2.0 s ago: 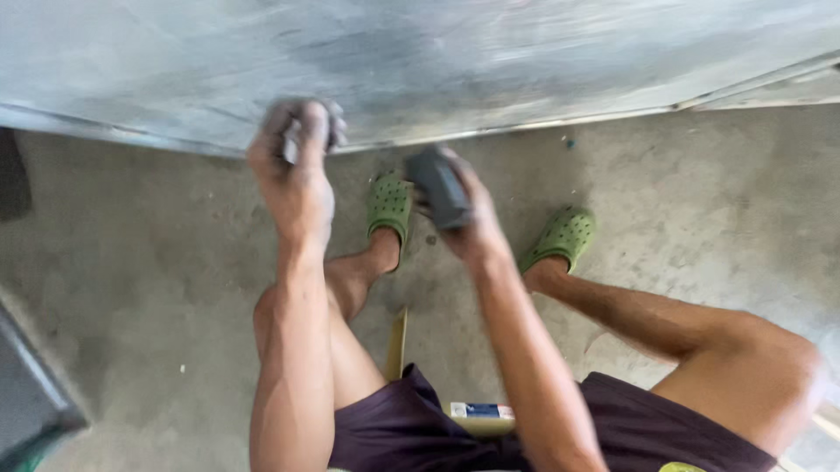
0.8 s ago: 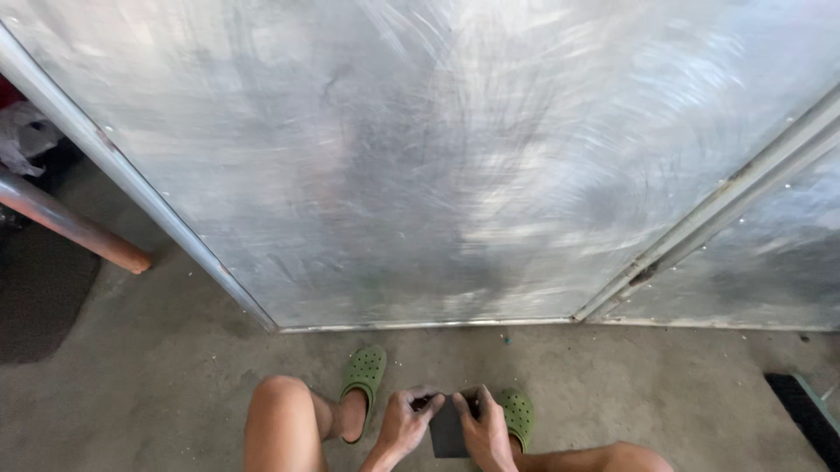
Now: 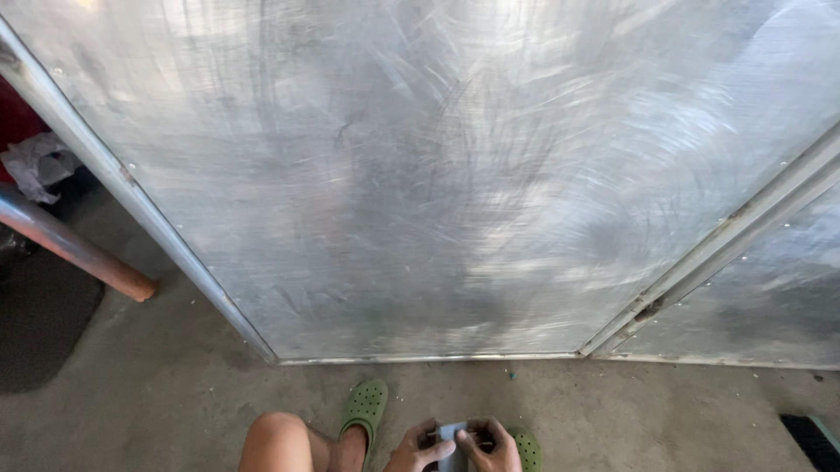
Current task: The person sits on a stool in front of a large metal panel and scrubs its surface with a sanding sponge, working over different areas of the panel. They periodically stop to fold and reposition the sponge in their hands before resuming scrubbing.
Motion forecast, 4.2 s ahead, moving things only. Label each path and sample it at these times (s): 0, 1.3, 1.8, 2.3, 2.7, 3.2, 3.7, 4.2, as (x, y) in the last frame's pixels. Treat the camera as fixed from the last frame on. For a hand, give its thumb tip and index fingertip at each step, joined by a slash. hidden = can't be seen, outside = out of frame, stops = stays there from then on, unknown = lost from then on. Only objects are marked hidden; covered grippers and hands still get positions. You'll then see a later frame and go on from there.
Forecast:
gray and yellow sanding sponge: (453, 446) (470, 88) (480, 36) (501, 89) (527, 123) (530, 97) (480, 46) (486, 115)
left hand: (455, 436)/(459, 426) (487, 121)/(478, 94) (491, 63)/(499, 58) (490, 96)/(488, 95) (526, 100)/(538, 101) (521, 110)/(543, 106) (505, 91)/(520, 75) (484, 120)/(494, 108)
right hand: (457, 430)/(463, 424) (439, 422)/(447, 404) (435, 432)/(442, 414) (462, 302)/(466, 302) (464, 259)/(478, 264) (465, 262)/(477, 264) (466, 266)/(477, 267) (465, 279)/(480, 275)

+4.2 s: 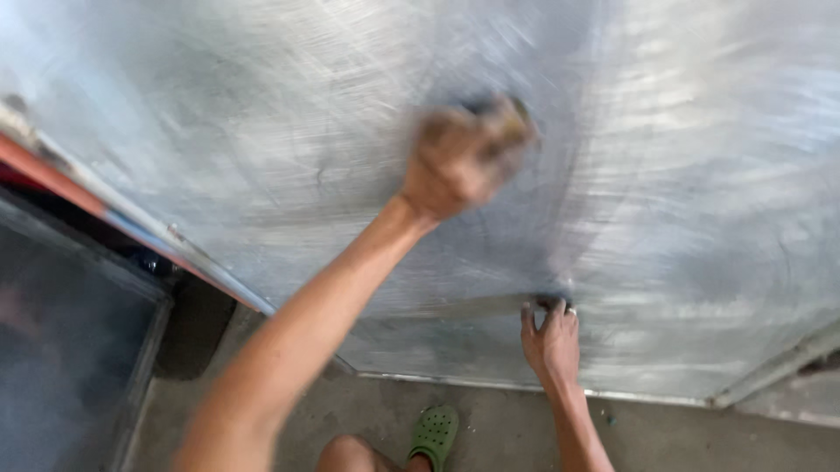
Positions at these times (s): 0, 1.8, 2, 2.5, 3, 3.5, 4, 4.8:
gray and yellow sanding sponge: (501, 126) outside outside outside outside outside outside outside
left hand: (502, 132)/(509, 117) outside outside outside outside outside outside outside
right hand: (527, 308)/(548, 302) (523, 320)/(544, 305) (523, 324)/(544, 305) (526, 329)/(551, 311) (525, 328)/(548, 307) (537, 337)/(558, 317) (530, 339)/(551, 317) (506, 337)/(524, 316)

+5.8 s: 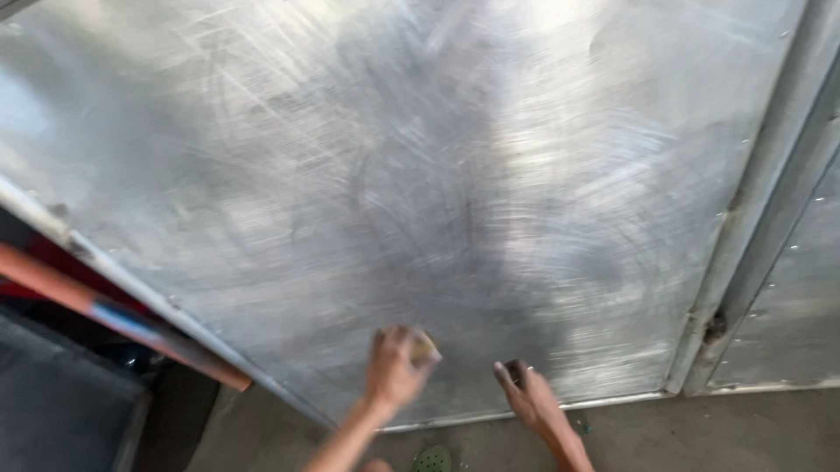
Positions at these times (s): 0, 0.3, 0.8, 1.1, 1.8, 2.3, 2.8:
gray and yellow sanding sponge: (421, 350) (496, 387) (495, 394) (474, 379) (477, 374) (491, 378) (493, 391)
left hand: (437, 359)/(422, 335) (505, 400)/(487, 362) (484, 380)/(480, 378) (462, 370)/(455, 358) (465, 367)/(472, 368) (475, 370)/(482, 374) (475, 378)/(479, 375)
right hand: (497, 366)/(506, 371) (497, 383)/(506, 376) (501, 379)/(509, 357) (479, 392)/(479, 352) (478, 384)/(469, 356) (483, 393)/(487, 358) (490, 404)/(495, 371)

